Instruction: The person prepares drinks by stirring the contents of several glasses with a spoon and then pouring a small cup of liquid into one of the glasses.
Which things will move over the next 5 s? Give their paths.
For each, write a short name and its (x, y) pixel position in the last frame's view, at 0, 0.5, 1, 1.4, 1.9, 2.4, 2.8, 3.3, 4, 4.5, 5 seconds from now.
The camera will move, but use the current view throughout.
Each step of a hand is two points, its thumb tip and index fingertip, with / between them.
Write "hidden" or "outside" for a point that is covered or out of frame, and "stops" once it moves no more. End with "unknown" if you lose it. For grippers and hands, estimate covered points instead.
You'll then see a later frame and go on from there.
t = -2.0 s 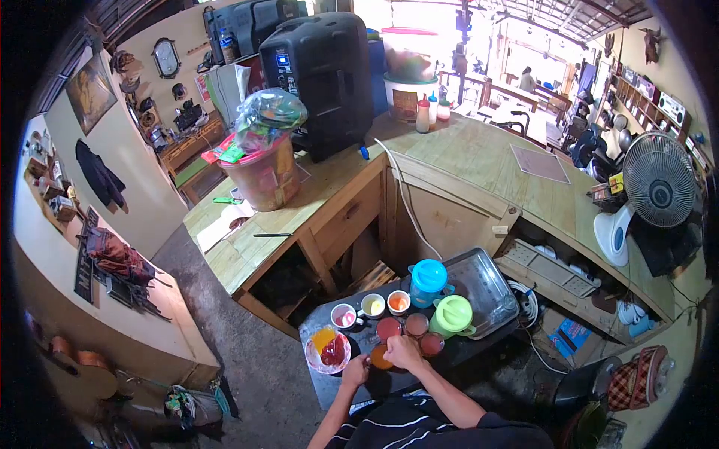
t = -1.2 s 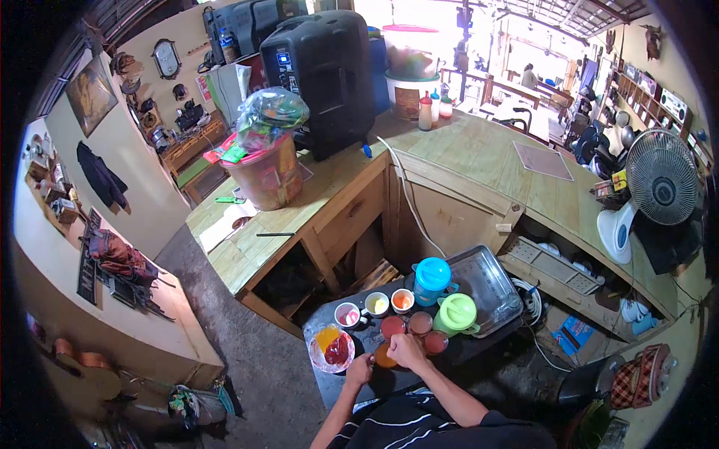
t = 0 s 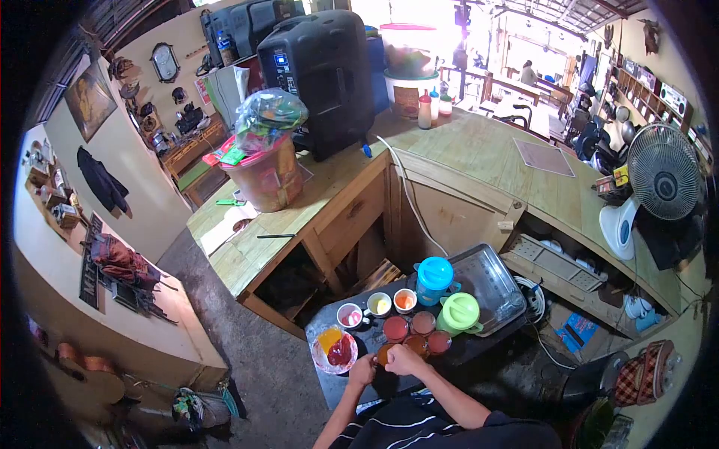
right hand: (388, 367)/(394, 365) (387, 367)/(393, 365) (389, 364)/(394, 362) (392, 366)/(398, 362) (393, 364)/(398, 361) (388, 365)/(394, 363) (389, 366)/(394, 364) (396, 353)/(403, 352) (388, 361)/(395, 361) (392, 356)/(396, 355) (393, 356)/(399, 355)

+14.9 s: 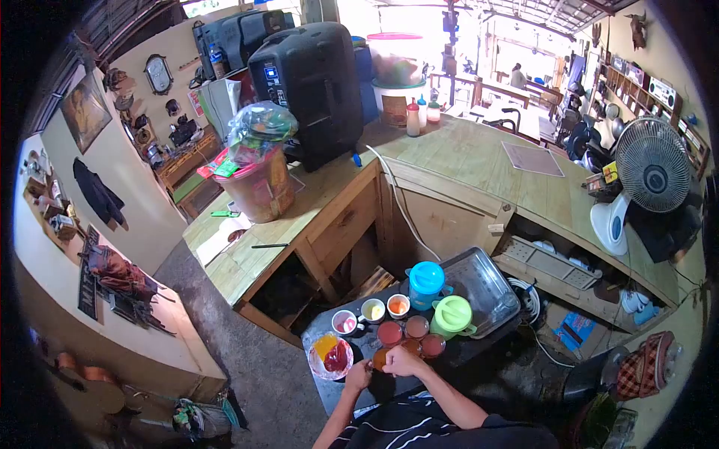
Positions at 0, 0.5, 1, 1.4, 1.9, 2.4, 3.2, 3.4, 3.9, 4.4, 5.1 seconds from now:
right hand: (386, 368)/(393, 368) (391, 360)/(397, 361) (395, 359)/(402, 360) (391, 360)/(398, 358) (392, 369)/(399, 367) (388, 371)/(391, 370) (391, 374)/(397, 371) (390, 358)/(397, 357) (394, 354)/(402, 354) (396, 357)/(403, 356) (386, 362)/(394, 360)

